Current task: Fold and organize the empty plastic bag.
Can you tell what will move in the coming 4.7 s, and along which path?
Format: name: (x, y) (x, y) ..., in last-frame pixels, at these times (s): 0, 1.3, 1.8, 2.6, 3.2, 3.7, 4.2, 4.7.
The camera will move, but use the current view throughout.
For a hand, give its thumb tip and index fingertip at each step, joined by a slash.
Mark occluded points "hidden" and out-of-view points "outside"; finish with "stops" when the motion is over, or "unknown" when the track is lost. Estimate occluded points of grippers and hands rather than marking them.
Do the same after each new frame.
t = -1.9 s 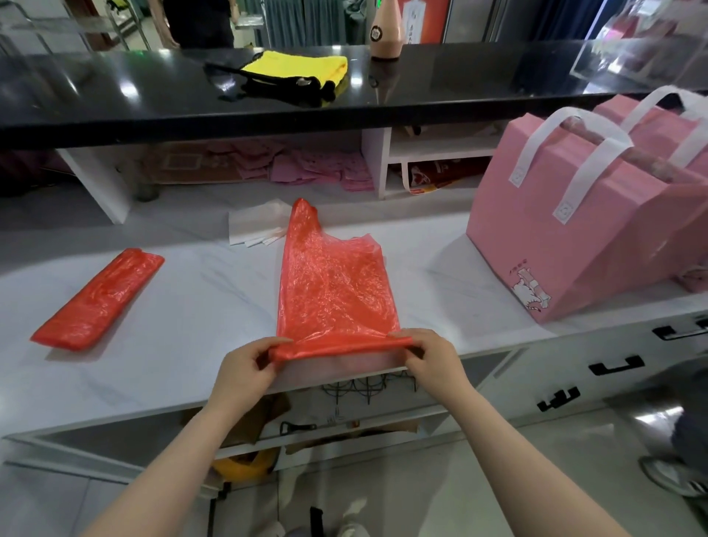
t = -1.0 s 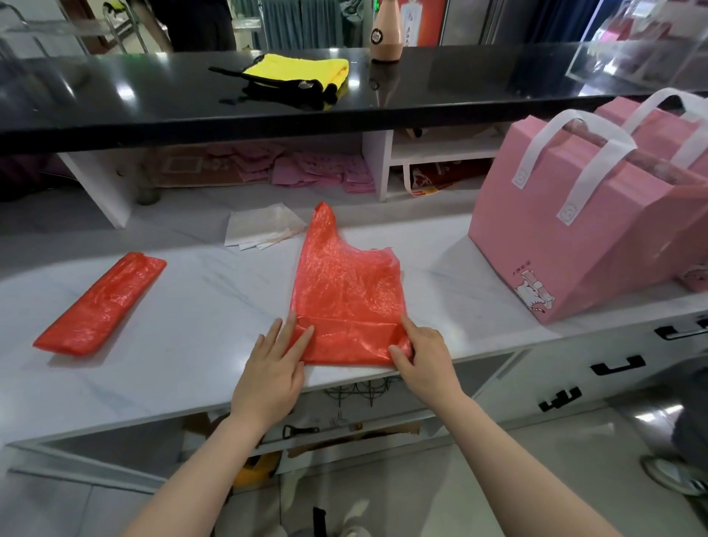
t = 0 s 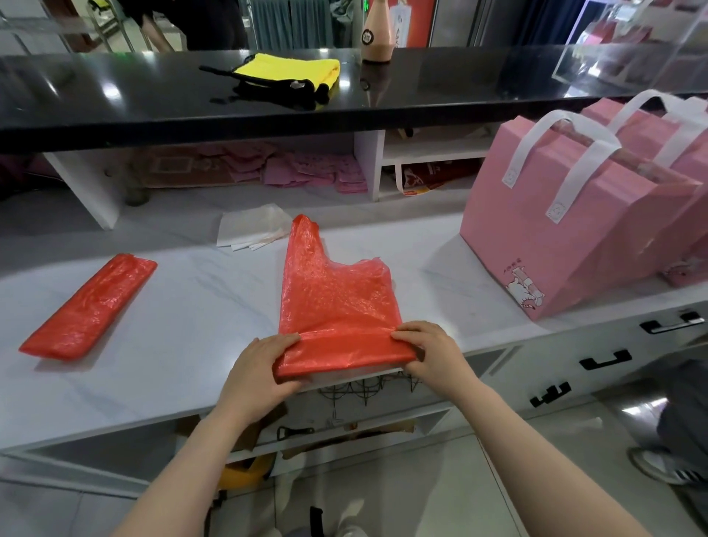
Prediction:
red plastic bag: (337, 312) (344, 331) (343, 333) (345, 345) (344, 342) (340, 345) (347, 342) (336, 345)
left hand: (309, 378)/(302, 332) (317, 374)/(300, 325) (293, 345)/(296, 351) (297, 359)/(309, 327) (291, 353)/(293, 343) (283, 344)/(272, 313) (326, 363)/(315, 313) (331, 368)/(318, 314)
right hand: (404, 360)/(390, 331) (397, 371)/(389, 328) (403, 338)/(413, 353) (401, 339)/(395, 317) (399, 344)/(397, 349) (391, 342)/(399, 347) (389, 325)/(408, 294) (332, 370)/(331, 320)

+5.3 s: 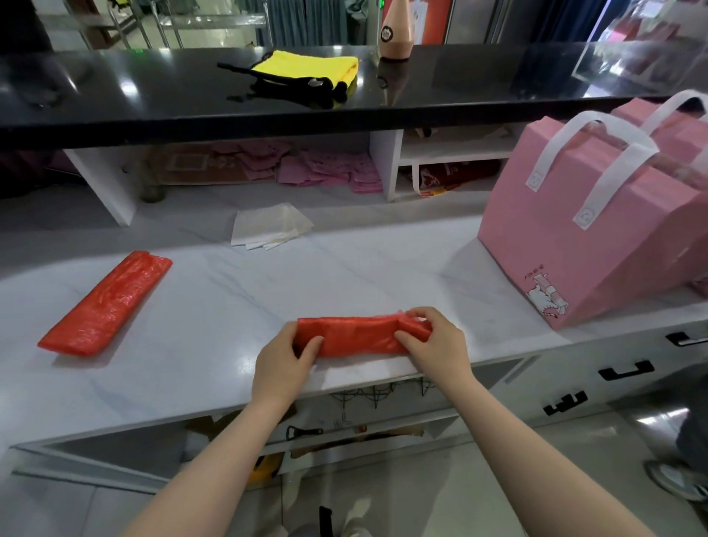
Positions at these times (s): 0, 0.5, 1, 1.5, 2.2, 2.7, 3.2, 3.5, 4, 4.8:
red plastic bag: (361, 335) (344, 335) (312, 333) (238, 321) (93, 277) (107, 301) (135, 300) (168, 312) (338, 331) outside
red plastic bag: (107, 304) (107, 304) (107, 304) (107, 304) (107, 304) (107, 304) (108, 324) (135, 338) (287, 359) outside
left hand: (319, 335)/(312, 327) (301, 325)/(298, 298) (296, 354)/(290, 312) (179, 357)/(200, 315) (47, 302)/(38, 263) (139, 321)/(84, 299) (132, 333)/(109, 299) (122, 369)/(139, 325) (275, 346)/(289, 334) outside
right hand: (397, 331)/(404, 316) (382, 322)/(385, 298) (347, 316)/(357, 290) (265, 297)/(276, 278) (139, 278)/(104, 248) (135, 311)/(105, 271) (155, 309)/(141, 278) (213, 320)/(198, 293) (377, 344)/(387, 332) outside

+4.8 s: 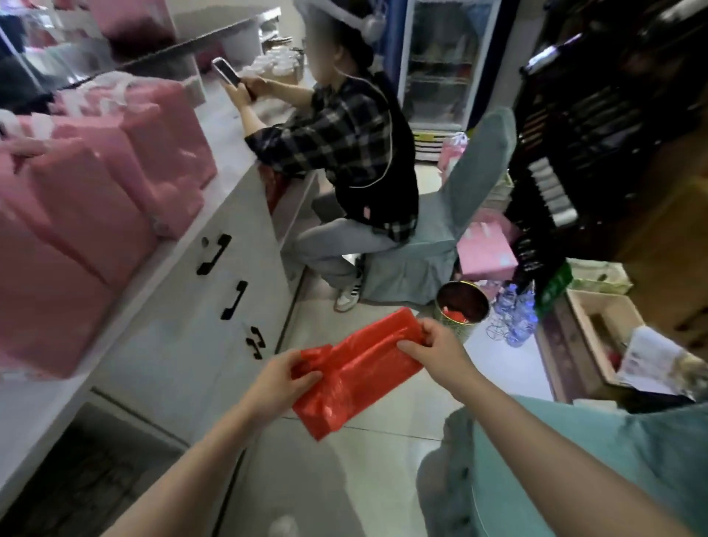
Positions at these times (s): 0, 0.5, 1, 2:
red plastic bag: (363, 360) (445, 288) (475, 249) (488, 260)
red plastic bag: (345, 399) (424, 300) (459, 248) hidden
left hand: (317, 376)/(325, 353) (405, 303)/(412, 262) (434, 237)/(440, 220) (470, 222)/(474, 221)
right hand: (397, 345)/(400, 333) (476, 293)/(483, 285) (499, 255)/(504, 255) (498, 263)/(505, 264)

